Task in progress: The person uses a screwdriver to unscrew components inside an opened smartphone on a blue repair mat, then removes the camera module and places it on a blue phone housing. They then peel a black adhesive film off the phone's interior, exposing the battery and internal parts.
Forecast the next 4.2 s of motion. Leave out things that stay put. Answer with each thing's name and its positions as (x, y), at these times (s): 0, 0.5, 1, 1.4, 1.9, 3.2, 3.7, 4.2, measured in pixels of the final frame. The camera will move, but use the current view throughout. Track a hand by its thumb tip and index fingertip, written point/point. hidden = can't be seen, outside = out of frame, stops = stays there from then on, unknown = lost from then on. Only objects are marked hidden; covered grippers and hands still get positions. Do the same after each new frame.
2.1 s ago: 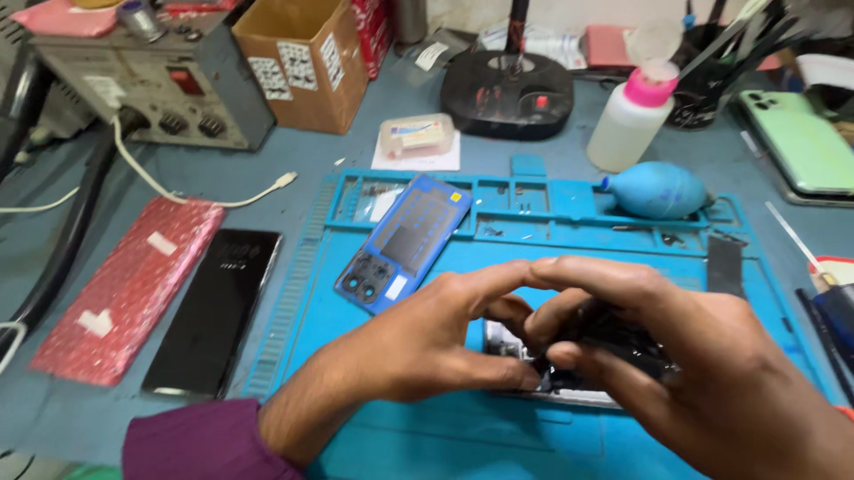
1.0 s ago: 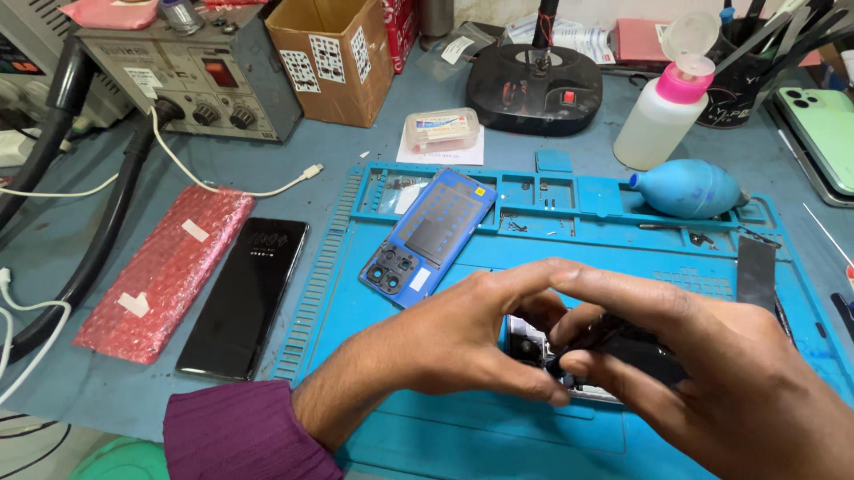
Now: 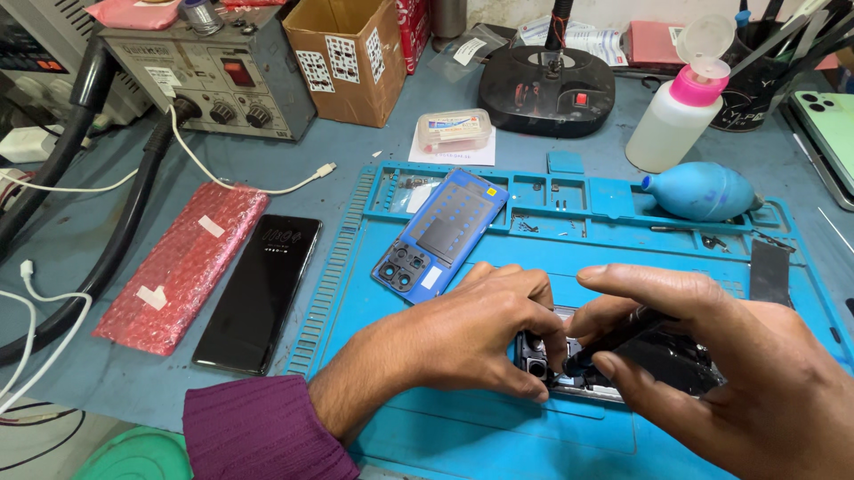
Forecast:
black precision screwdriver: (617, 335) (640, 322) (599, 311) (582, 313) (567, 291) (558, 289) (554, 291) (552, 287)
left hand: (536, 409)/(549, 371) (533, 399)/(530, 377) (479, 336)/(481, 306) (533, 365)/(546, 329) (539, 348)/(561, 283) (538, 343)/(565, 271) (535, 345)/(564, 279) (535, 349)/(554, 316)
right hand: (607, 362)/(598, 267) (625, 340)/(655, 246) (587, 336)/(597, 245) (575, 341)/(579, 245) (559, 319)/(544, 237) unknown

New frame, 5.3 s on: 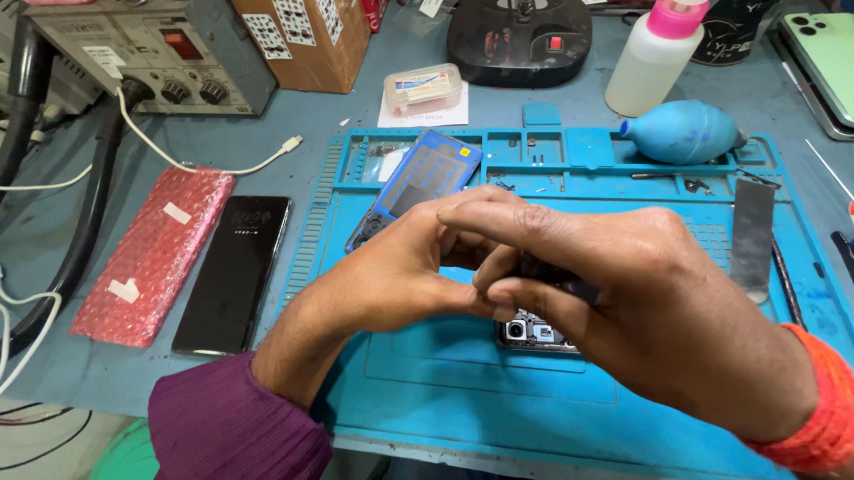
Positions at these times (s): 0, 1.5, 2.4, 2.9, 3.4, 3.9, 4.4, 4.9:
black precision screwdriver: (531, 267) (525, 244) (528, 251) (534, 246) (541, 247) (562, 218) (550, 229) (525, 264)
left hand: (507, 312)/(534, 239) (515, 329)/(545, 241) (507, 322)/(538, 229) (486, 320)/(490, 280) (485, 333)/(483, 300) (482, 300)/(475, 279) (473, 286)/(473, 264) (523, 308)/(544, 214)
right hand: (496, 294)/(459, 214) (515, 281)/(479, 191) (522, 299)/(484, 199) (521, 287)/(492, 185) (536, 280)/(507, 173) (551, 246)/(544, 137) (536, 257)/(524, 151) (509, 298)/(472, 218)

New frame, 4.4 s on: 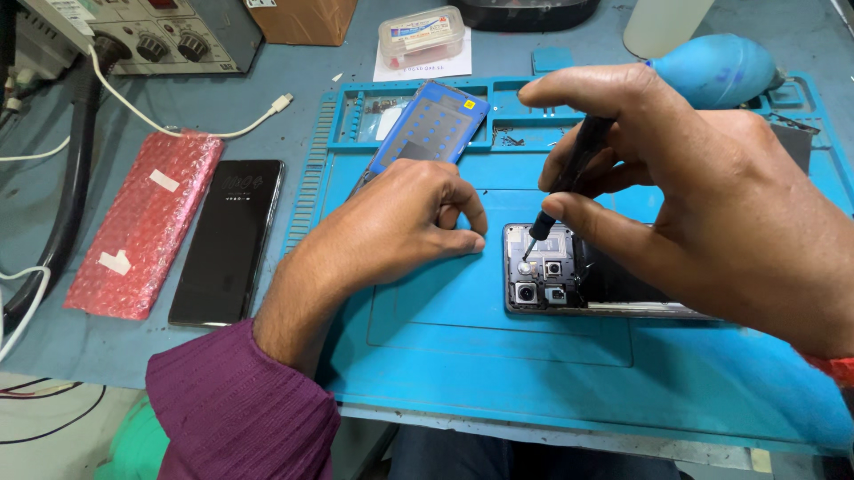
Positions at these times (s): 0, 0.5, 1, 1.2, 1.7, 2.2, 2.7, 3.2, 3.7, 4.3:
black precision screwdriver: (568, 180) (540, 220) (535, 216) (525, 216) (528, 204) (527, 207) (528, 208) (552, 189) (556, 191) (559, 184)
left hand: (481, 248)/(481, 225) (536, 269)/(560, 167) (539, 269)/(555, 175) (512, 259)/(518, 211) (523, 263)/(534, 202) (501, 266)/(514, 215) (507, 240)/(529, 168) (316, 76)/outside (332, 98)/outside (354, 113)/(273, 28)
right hand: (552, 212)/(540, 89) (522, 257)/(482, 168) (527, 242)/(477, 164) (520, 253)/(480, 157) (531, 233)/(481, 144) (529, 233)/(488, 137) (512, 237)/(484, 132) (526, 223)/(494, 130) (528, 225)/(501, 134) (527, 220)/(497, 124)

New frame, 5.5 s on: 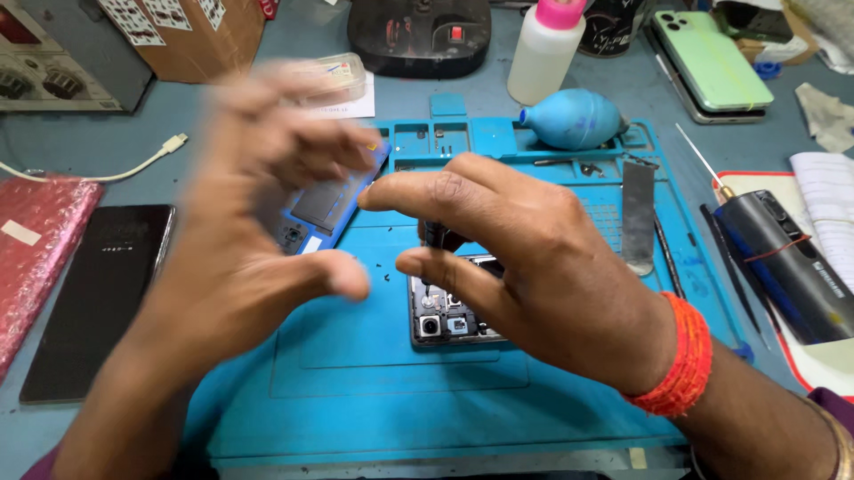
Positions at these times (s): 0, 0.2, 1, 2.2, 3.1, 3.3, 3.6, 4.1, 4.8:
black precision screwdriver: (435, 237) (432, 243) (435, 227) (449, 229) (455, 220) (454, 217) (461, 215) (449, 238) (441, 257)
left hand: (382, 267)/(353, 137) (420, 297)/(443, 232) (441, 280)/(426, 183) (451, 287)/(441, 187) (437, 284)/(447, 192) (414, 280)/(430, 237) (427, 304)/(426, 268) (390, 274)/(387, 258) (393, 300)/(384, 277)
right hand: (410, 267)/(375, 195) (421, 264)/(368, 192) (426, 259)/(367, 159) (426, 273)/(398, 187) (440, 255)/(417, 150) (452, 258)/(423, 139) (451, 249)/(435, 133) (434, 276)/(408, 165) (428, 298)/(393, 200)

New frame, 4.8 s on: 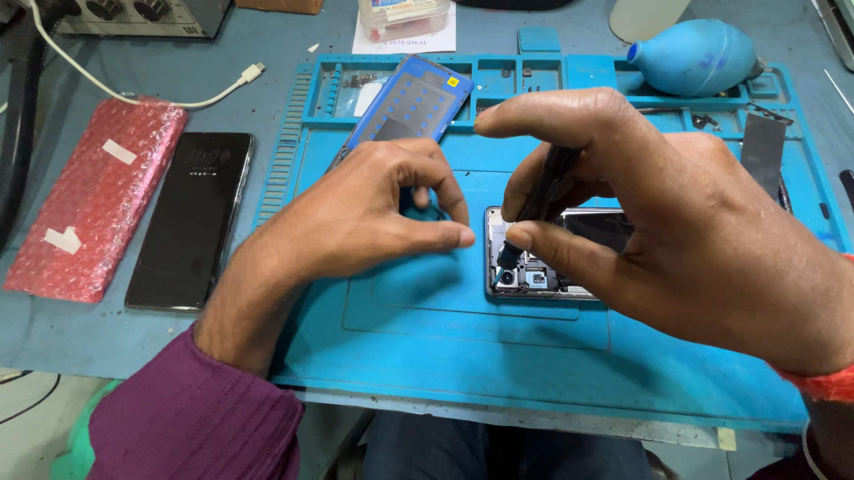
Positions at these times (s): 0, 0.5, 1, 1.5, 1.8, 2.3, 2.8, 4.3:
black precision screwdriver: (539, 197) (529, 220) (526, 214) (529, 223) (521, 224) (523, 220) (529, 217) (533, 193)
left hand: (462, 247)/(454, 223) (492, 272)/(531, 175) (515, 293)/(552, 135) (510, 311)/(547, 137) (524, 292)/(558, 142) (512, 316)/(549, 189) (500, 298)/(552, 166) (488, 306)/(483, 256)
right hand: (514, 244)/(495, 126) (510, 269)/(480, 166) (504, 261)/(475, 158) (506, 264)/(467, 156) (506, 265)/(483, 153) (507, 266)/(478, 152) (511, 259)/(486, 152) (519, 241)/(500, 110)

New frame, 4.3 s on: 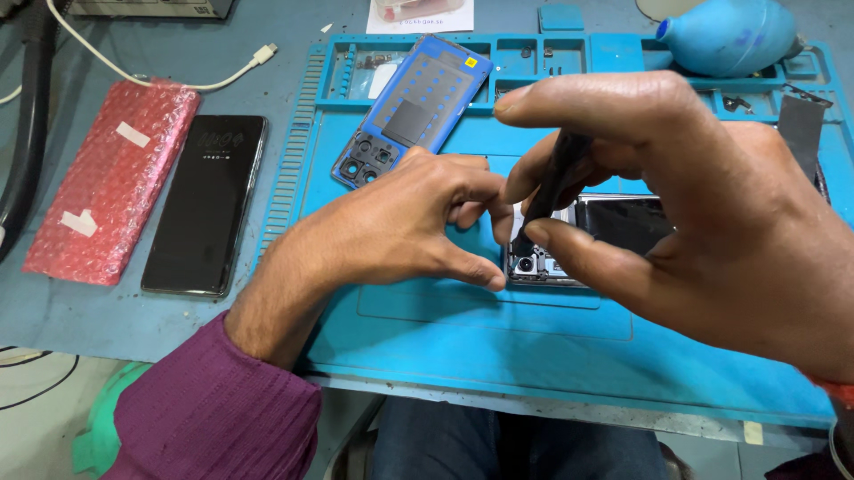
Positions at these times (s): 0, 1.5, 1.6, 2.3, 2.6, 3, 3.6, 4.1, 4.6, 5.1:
black precision screwdriver: (552, 184) (654, 181) (655, 181) (640, 213) (646, 208) (646, 206) (659, 202) (663, 190) (693, 169) (691, 159)
left hand: (502, 295)/(497, 245) (469, 210)/(463, 194) (472, 201)/(471, 188) (592, 273)/(615, 151) (615, 278)/(645, 127) (606, 285)/(629, 138) (616, 288)/(654, 128) (578, 307)/(611, 199) (570, 293)/(567, 262) (552, 277)/(553, 247)
right hand: (536, 231)/(523, 102) (635, 210)/(664, 91) (632, 214)/(657, 96) (620, 249)/(622, 142) (635, 242)/(637, 133) (630, 251)/(626, 123) (634, 229)/(628, 128) (634, 214)/(656, 92) (668, 187)/(697, 56) (657, 182)/(681, 51)

